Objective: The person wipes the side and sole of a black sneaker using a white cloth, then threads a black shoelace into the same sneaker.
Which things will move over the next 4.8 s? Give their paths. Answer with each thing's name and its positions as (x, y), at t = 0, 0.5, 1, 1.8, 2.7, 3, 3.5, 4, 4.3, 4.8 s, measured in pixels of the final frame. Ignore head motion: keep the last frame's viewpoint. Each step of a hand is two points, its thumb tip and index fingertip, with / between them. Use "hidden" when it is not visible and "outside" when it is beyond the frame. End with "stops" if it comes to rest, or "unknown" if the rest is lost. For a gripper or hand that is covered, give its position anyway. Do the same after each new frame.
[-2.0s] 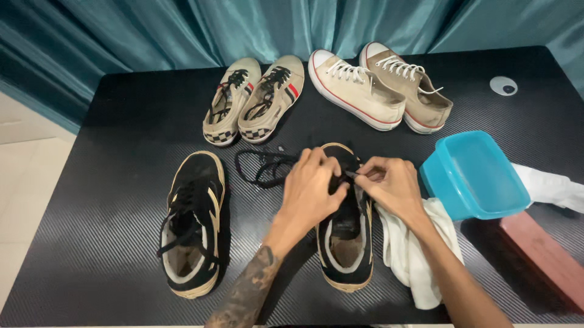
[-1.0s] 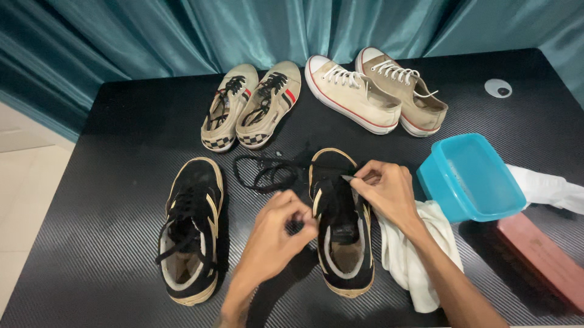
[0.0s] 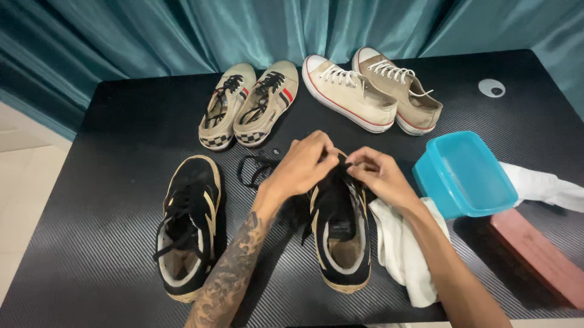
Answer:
black shoelace: (263, 168) (256, 167) (333, 148) (318, 148) (330, 158) (328, 164) (277, 171) stops
left hand: (338, 149)/(328, 158) (334, 125)/(329, 125) (328, 138)/(329, 133) (306, 144)/(309, 146) (322, 163)/(322, 161) (324, 163)/(325, 159) (324, 200)/(315, 195) (312, 196)/(304, 208) (309, 201)/(301, 210) (285, 220)/(276, 225)
right hand: (353, 170)/(349, 161) (347, 165)/(343, 161) (339, 169)/(337, 165) (345, 156)/(339, 160) (344, 158)/(345, 158) (335, 167)/(336, 160) (356, 196)/(339, 176) (347, 166)/(352, 154) (337, 188)/(353, 156) (345, 179)/(359, 150)

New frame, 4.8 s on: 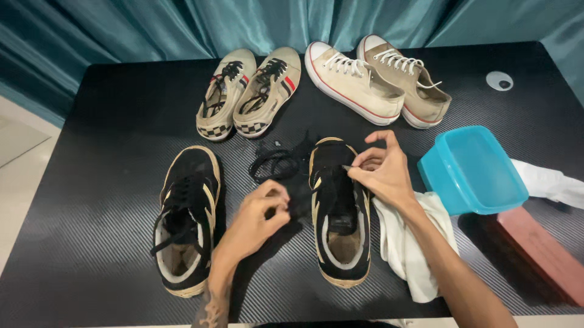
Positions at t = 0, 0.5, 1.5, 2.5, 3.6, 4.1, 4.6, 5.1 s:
black shoelace: (283, 164) (275, 162) (272, 160) (294, 218) (296, 221) (294, 223) stops
left hand: (290, 213)/(280, 218) (341, 168)/(333, 167) (327, 188)/(312, 193) (302, 163)/(303, 155) (321, 152)/(328, 146) (321, 151)/(327, 144) (304, 146)/(310, 141) (309, 148)/(315, 143)
right hand: (352, 172)/(367, 141) (353, 171)/(371, 150) (351, 172)/(375, 156) (351, 171)/(348, 155) (335, 160)/(333, 170) (336, 158)/(331, 158) (356, 153)/(358, 161) (340, 153)/(339, 159)

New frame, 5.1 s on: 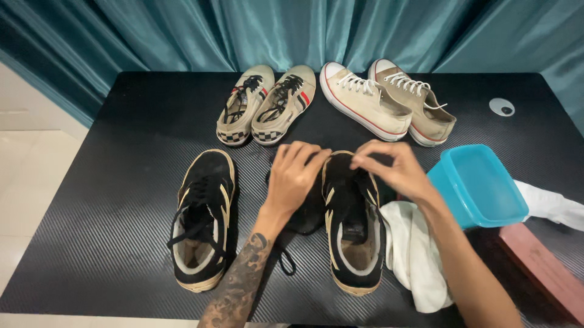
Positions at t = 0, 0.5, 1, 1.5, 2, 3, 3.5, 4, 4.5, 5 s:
black shoelace: (305, 228) (307, 229) (306, 229) (306, 229) (307, 229) (305, 219) (305, 219) (291, 242) (289, 241) (298, 221)
left hand: (325, 156)/(330, 151) (328, 161)/(334, 151) (305, 152)/(305, 147) (319, 157)/(320, 157) (324, 161)/(322, 158) (336, 170)/(328, 168) (334, 166)/(328, 168) (342, 167)/(333, 168) (337, 171)/(329, 170) (333, 177)/(325, 176)
right hand: (353, 162)/(352, 167) (345, 159)/(342, 167) (407, 128)/(401, 133) (359, 147)/(360, 132) (373, 131)/(370, 131) (347, 188)/(346, 182) (344, 184)/(345, 175) (349, 183)/(353, 175) (341, 184)/(342, 175) (341, 189)/(337, 181)

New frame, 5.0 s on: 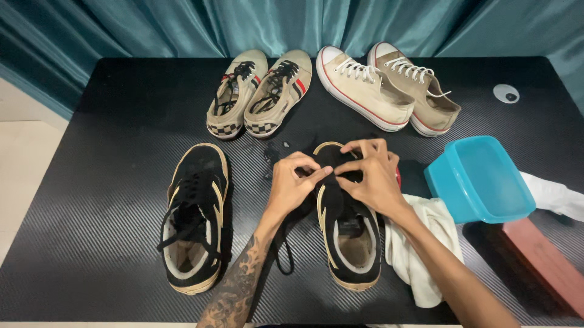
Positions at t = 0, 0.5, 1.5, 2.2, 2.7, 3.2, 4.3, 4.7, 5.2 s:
left hand: (330, 171)/(322, 170) (324, 174)/(328, 157) (327, 174)/(326, 128) (327, 185)/(339, 134) (324, 184)/(332, 127) stops
right hand: (339, 182)/(334, 175) (336, 180)/(337, 176) (339, 179)/(339, 178) (352, 176)/(355, 175) (348, 177)/(351, 172) (350, 185)/(347, 168) (377, 169)/(387, 173) (349, 179)/(353, 174) (378, 176)/(381, 169)

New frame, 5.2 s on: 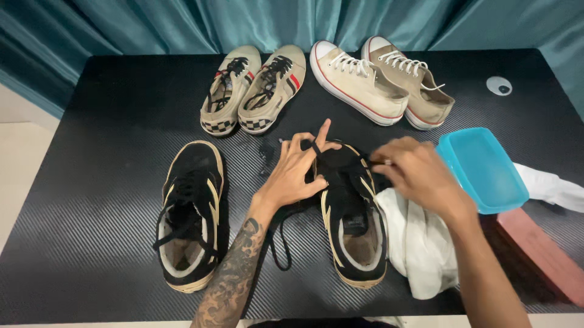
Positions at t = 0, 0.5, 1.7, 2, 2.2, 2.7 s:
left hand: (323, 183)/(327, 122) (322, 184)/(331, 126) (320, 139)/(316, 113) (325, 125)/(334, 105) (323, 109)/(329, 96) (345, 132)/(341, 133)
right hand: (373, 171)/(376, 163) (377, 176)/(381, 174) (359, 152)/(357, 146) (367, 138)/(379, 125) (373, 127)/(382, 113) (370, 122)/(368, 111)

